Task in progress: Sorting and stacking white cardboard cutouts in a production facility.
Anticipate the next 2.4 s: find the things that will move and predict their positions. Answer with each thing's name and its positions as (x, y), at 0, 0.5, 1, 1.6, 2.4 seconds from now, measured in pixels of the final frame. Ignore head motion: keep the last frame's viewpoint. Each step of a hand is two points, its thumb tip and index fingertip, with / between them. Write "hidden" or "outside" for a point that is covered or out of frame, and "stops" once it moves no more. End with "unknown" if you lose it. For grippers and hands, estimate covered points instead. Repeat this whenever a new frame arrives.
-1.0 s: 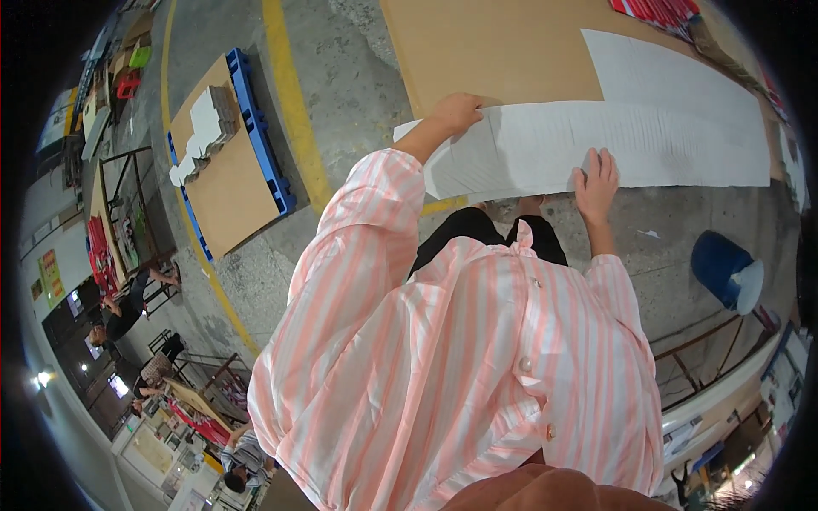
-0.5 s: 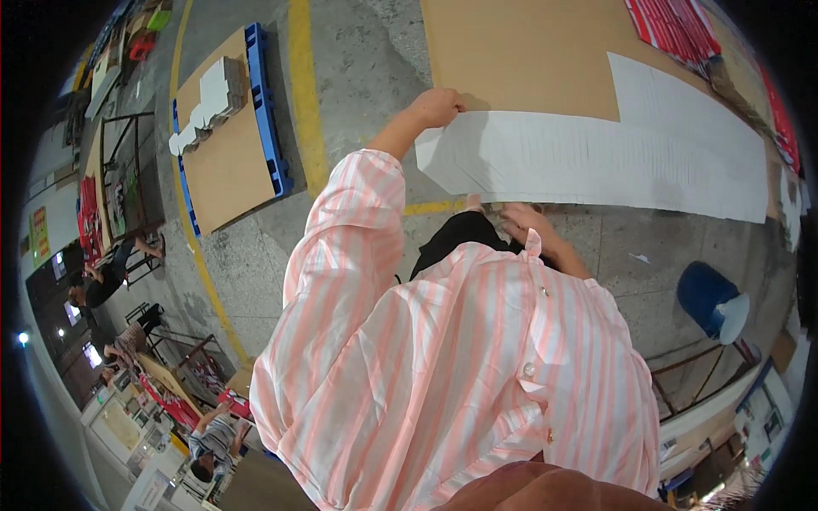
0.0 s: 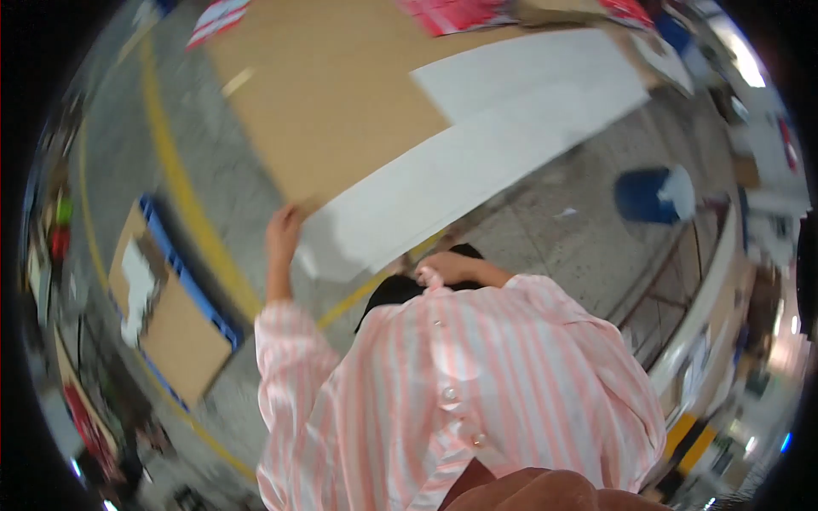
long white cardboard cutout: (483, 158) (483, 158) (483, 158) (492, 145) (467, 151)
left hand: (290, 221)/(287, 214) (297, 265)/(298, 263) (338, 256)/(336, 255) (456, 205)/(455, 208) (462, 186)/(457, 187)
right hand: (419, 284)/(417, 278) (482, 231)/(478, 227) (548, 215)/(547, 216) (610, 118)/(602, 120) (599, 120)/(596, 106)

